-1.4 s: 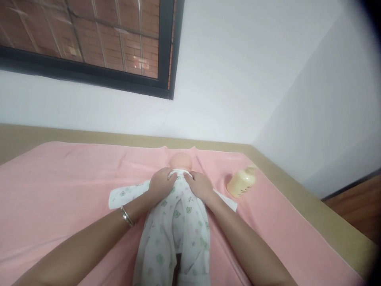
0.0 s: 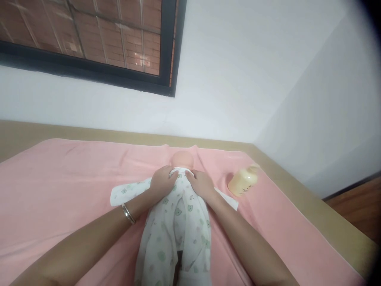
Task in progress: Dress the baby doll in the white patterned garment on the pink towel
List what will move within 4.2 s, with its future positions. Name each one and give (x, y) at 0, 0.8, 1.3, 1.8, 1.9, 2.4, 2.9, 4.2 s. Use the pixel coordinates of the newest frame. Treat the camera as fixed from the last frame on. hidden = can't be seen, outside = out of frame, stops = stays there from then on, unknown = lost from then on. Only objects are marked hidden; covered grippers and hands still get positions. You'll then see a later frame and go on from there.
white patterned baby garment: (178, 214) (178, 215) (178, 214) (178, 213) (178, 212) (177, 208) (177, 196) (178, 197)

